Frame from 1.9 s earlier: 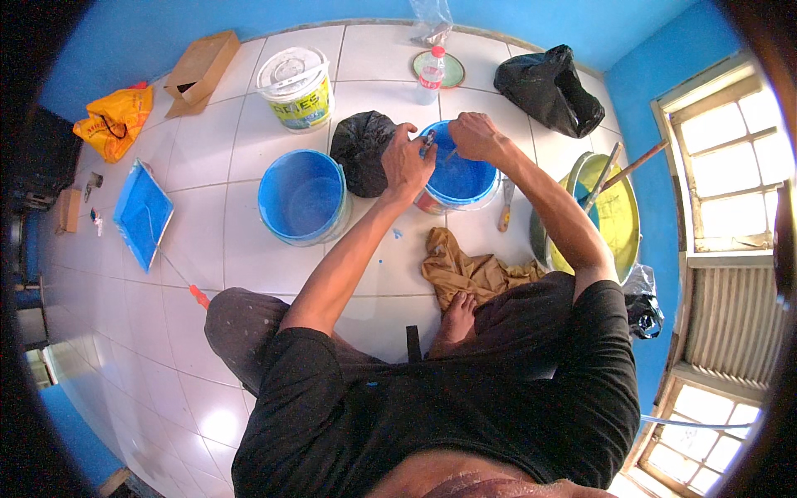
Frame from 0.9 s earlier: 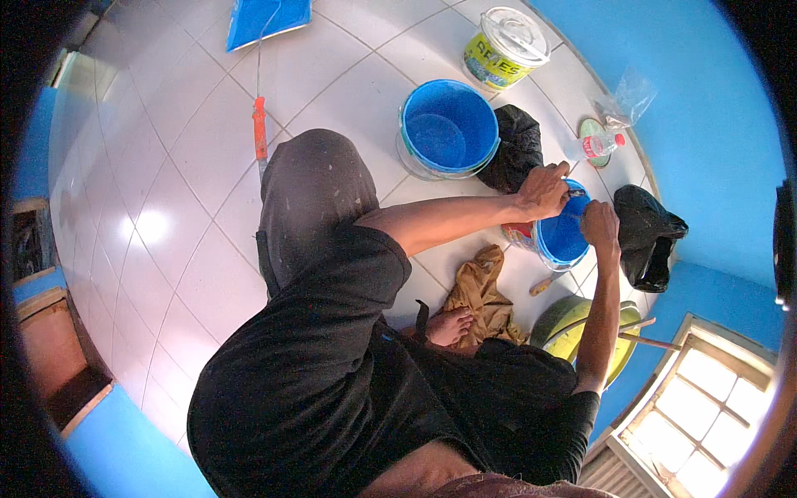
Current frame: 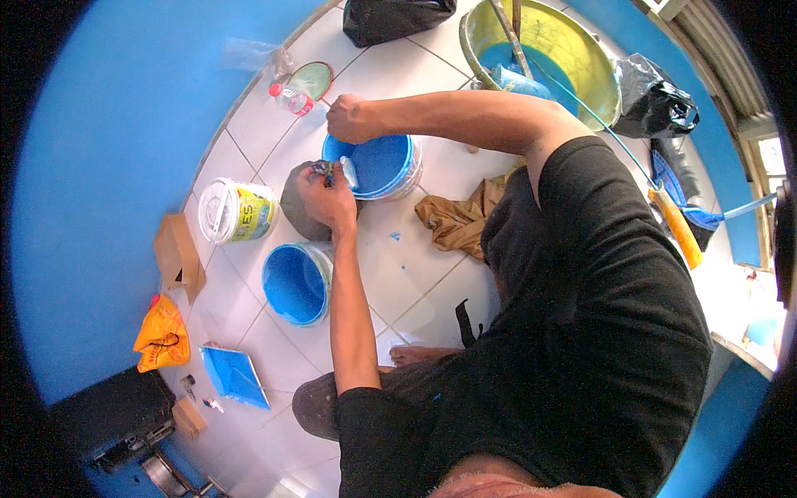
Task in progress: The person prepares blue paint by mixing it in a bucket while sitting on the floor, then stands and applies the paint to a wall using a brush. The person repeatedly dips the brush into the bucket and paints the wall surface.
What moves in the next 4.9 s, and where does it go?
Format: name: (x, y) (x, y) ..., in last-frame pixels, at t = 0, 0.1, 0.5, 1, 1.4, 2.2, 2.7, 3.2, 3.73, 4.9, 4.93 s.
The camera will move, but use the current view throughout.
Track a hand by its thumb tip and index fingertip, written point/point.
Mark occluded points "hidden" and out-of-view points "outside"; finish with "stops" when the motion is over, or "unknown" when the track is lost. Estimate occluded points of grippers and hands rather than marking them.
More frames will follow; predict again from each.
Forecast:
thin stirring stick: (388, 135) (390, 137) (390, 139) (389, 143) (380, 152) (360, 172) (360, 170) (360, 168) (360, 166) (362, 158) (363, 157)
right hand: (356, 134)/(354, 130) (374, 137)/(376, 134) (352, 133)/(352, 132) (385, 143)/(380, 138) (345, 131)/(341, 126) (361, 155)/(359, 151) (357, 146)/(356, 143) (357, 145)/(355, 141) (358, 147)/(359, 141) (353, 139)/(351, 137) (355, 134)/(354, 131)

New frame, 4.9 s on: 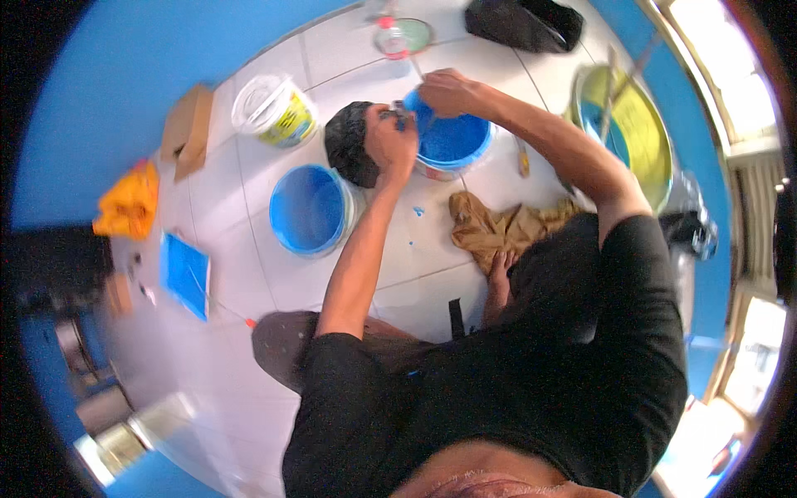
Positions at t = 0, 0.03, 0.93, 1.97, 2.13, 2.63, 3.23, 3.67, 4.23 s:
thin stirring stick: (430, 123) (431, 124) (453, 132) (458, 127) (436, 125) (444, 136) (421, 125) (475, 118) (445, 120)
right hand: (432, 103)/(431, 101) (436, 100)/(436, 97) (463, 116)/(459, 114) (451, 112)/(454, 110) (441, 106)/(441, 104) (449, 118)/(451, 116) (430, 108)/(433, 106) (464, 106)/(466, 102) (446, 103)/(444, 98)

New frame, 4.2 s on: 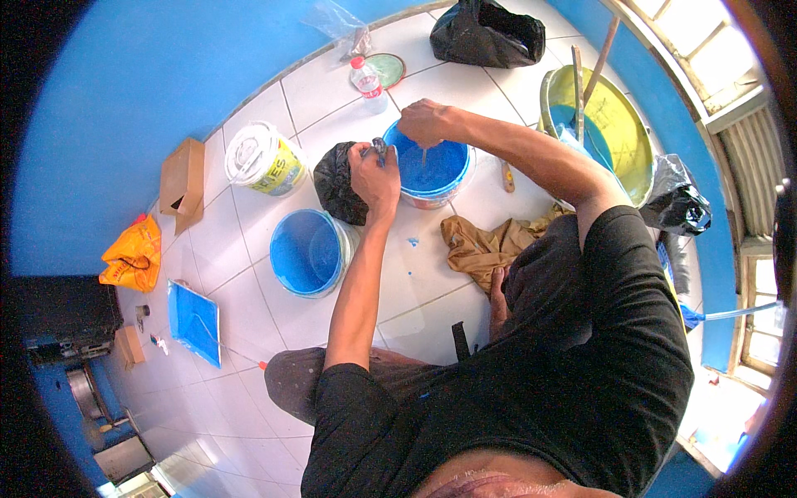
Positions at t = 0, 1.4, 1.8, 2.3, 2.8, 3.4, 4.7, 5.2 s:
paintbrush: (384, 152) (383, 152) (384, 151) (383, 147) (386, 150) (390, 145) (393, 144) (395, 136)
thin stirring stick: (425, 156) (416, 157) (415, 161) (412, 153) (433, 157) (447, 131) (451, 142) (470, 147)
left hand: (391, 151)/(380, 156) (392, 150)/(380, 155) (392, 151)/(381, 155) (393, 148)/(382, 153) (392, 148)/(383, 156) (398, 144)/(390, 151) (401, 140)/(391, 147) (410, 137)/(400, 144)
right hand: (423, 139)/(421, 134) (419, 140)/(420, 136) (421, 144)/(420, 142) (417, 139)/(418, 136) (430, 137)/(429, 132) (452, 119)/(451, 109) (465, 137)/(470, 135) (477, 136)/(480, 138)

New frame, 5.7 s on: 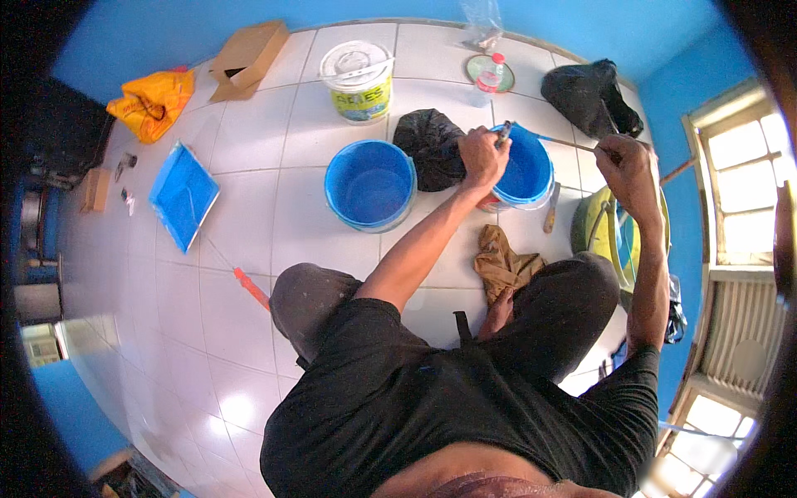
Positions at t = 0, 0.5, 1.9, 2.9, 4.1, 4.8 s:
paintbrush: (503, 134) (499, 132) (527, 164) (519, 168) stops
thin stirring stick: (609, 121) (375, 181) hidden hidden (380, 190) (380, 190)
brown rag: (502, 263) (502, 263) (502, 263) (511, 269) (514, 279) (515, 280)
left hand: (508, 141)/(498, 142) (511, 142)/(498, 144) (490, 125)/(494, 105) (515, 269)/(508, 265) (479, 297)/(472, 289) (483, 298)/(484, 290)
right hand: (596, 153)/(598, 155) (411, 179)/(418, 173) (539, 156)/(551, 165) (561, 228)/(556, 233) (489, 263)/(488, 254) (488, 255)/(489, 251)

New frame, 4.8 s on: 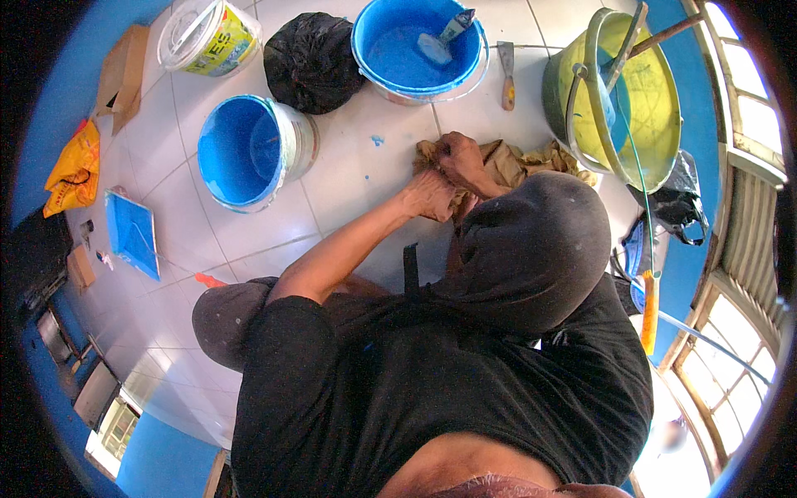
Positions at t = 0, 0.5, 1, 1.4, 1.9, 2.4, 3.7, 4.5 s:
brown rag: (488, 168) (468, 175) (480, 169) (487, 169) (476, 166) (489, 169) (479, 164) (491, 167)
left hand: (448, 205)/(449, 193) (444, 142)/(436, 137) (444, 129)/(438, 140) (452, 138)/(447, 141) (448, 131)/(447, 140) (458, 156)/(448, 152) (441, 140)/(439, 149) (451, 156)/(440, 155)
right hand: (441, 152)/(443, 146) (457, 144)/(452, 138) (453, 166)/(451, 126) (462, 162)/(455, 127) (466, 183)/(455, 157) (459, 190)/(447, 167) (450, 196)/(440, 175) (451, 200)/(444, 179)

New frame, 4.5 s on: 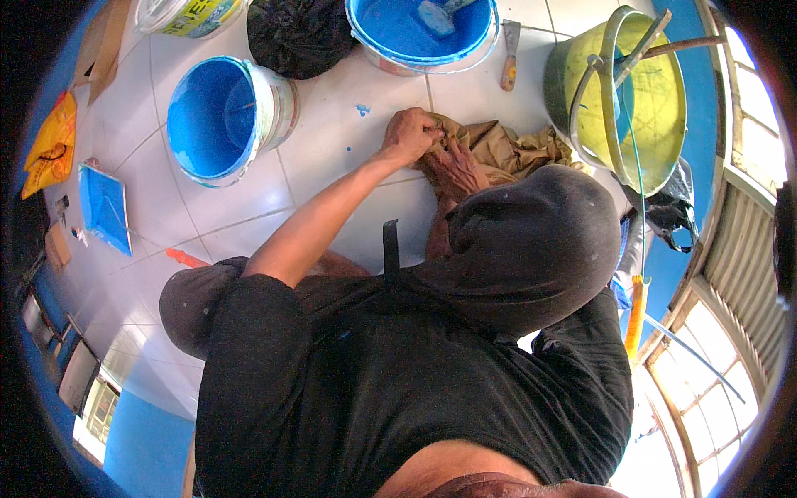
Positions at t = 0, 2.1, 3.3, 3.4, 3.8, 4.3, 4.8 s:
blue paint bucket with red and white label: (422, 27) (422, 27) (418, 7) outside (388, 14) hidden hidden
paintbrush: (442, 12) (444, 18) outside outside (473, 6) (445, 455) hidden
left hand: (440, 133)/(428, 131) (440, 89)/(443, 67) (442, 75)/(442, 75) (438, 50)/(442, 48) (481, 34)/(490, 21) unknown
right hand: (435, 179)/(429, 156) outside outside outside outside unknown

